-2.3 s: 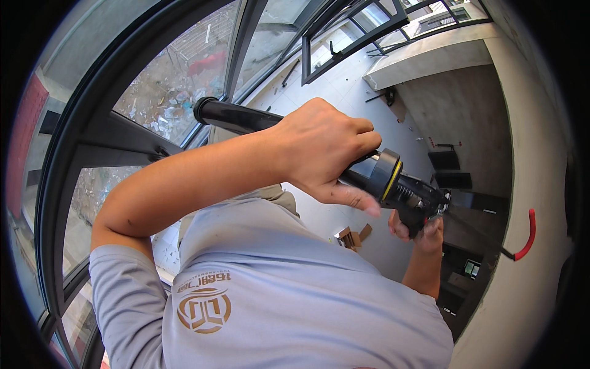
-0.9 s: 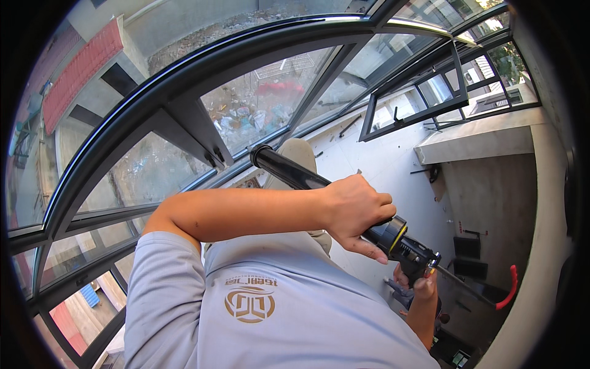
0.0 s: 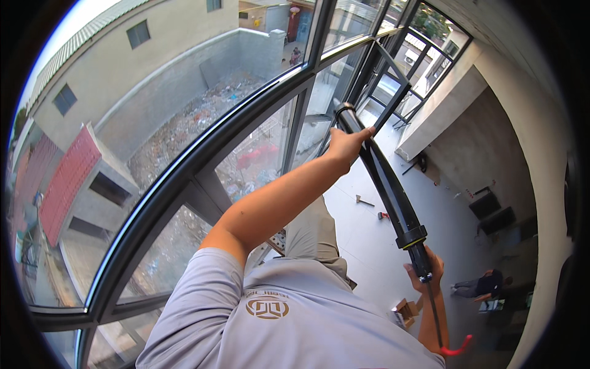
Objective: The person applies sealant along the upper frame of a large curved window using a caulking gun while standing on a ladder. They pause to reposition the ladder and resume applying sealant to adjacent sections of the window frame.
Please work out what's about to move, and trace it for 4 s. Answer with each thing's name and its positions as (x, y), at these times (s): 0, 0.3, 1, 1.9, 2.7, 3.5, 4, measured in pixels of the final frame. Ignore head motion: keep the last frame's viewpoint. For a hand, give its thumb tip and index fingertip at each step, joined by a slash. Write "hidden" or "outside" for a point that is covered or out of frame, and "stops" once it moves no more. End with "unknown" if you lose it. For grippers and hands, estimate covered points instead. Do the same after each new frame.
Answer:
black caulking gun with red hook: (396, 203) (381, 203) (212, 148) hidden hidden hidden hidden
left hand: (372, 129)/(345, 135) (387, 117)/(366, 115) unknown
right hand: (407, 265)/(419, 242) (397, 254)/(413, 232) (336, 184)/(340, 151) unknown

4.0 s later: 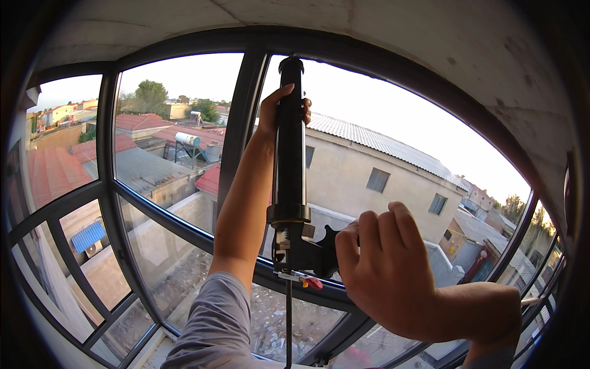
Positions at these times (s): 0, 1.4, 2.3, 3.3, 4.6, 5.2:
black caulking gun with red hook: (290, 180) (389, 225) (428, 234) (489, 256) (517, 268) (530, 272)
left hand: (291, 84)/(304, 98) (397, 117)/(402, 129) (430, 136)/(433, 149) (493, 178)/(489, 182) (521, 204)/(514, 201) (534, 215)/(527, 212)
right hand: (367, 246)/(369, 243) (439, 302)/(446, 310) (465, 302)/(476, 283) (508, 313)/(518, 307) (528, 309)/(535, 295) (538, 309)/(544, 299)

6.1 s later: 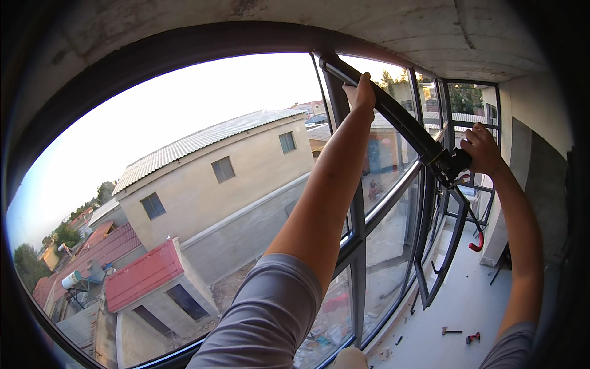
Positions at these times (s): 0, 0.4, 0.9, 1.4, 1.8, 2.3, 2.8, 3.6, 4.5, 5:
black caulking gun with red hook: (415, 134) (420, 122) (414, 67) (406, 63) (394, 85) (365, 118) (364, 155) (345, 183) (335, 222) (359, 136)
left hand: (366, 74)/(351, 81) (365, 67)/(347, 80) (359, 44)/(332, 64) (358, 51)/(341, 76) (352, 72)/(333, 89) (325, 94)/(311, 117) (324, 111)/(306, 134) (322, 128)/(303, 143) (318, 153)/(305, 155) (328, 127)/(300, 151)
right hand: (469, 156)/(466, 146) (458, 169)/(451, 133) (434, 128)/(435, 131) (413, 126)/(430, 155) (386, 168)/(417, 187) (357, 226)/(395, 241) (355, 272)/(396, 287) (315, 300)/(352, 280) (320, 323)/(358, 308) (425, 195)/(442, 238)

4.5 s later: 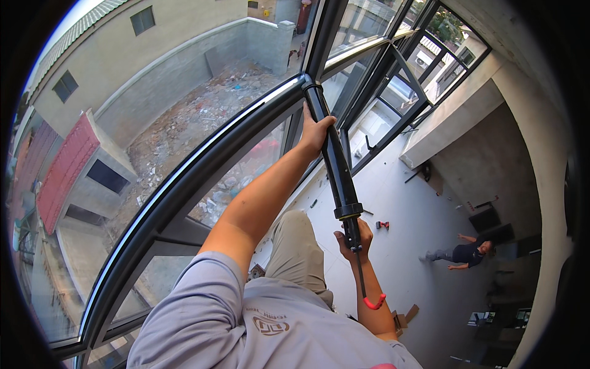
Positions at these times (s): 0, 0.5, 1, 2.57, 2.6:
black caulking gun with red hook: (340, 180) (375, 154) (414, 117) (410, 99) (409, 100)
left hand: (333, 120)/(313, 102) (347, 102)/(308, 95) (354, 77)/(357, 88) (336, 76)/(344, 85) (335, 76)/(343, 85)
right hand: (332, 232)/(346, 225) (392, 231)/(389, 226) (449, 172)/(426, 168) (479, 145)/(453, 172) (479, 145)/(453, 172)

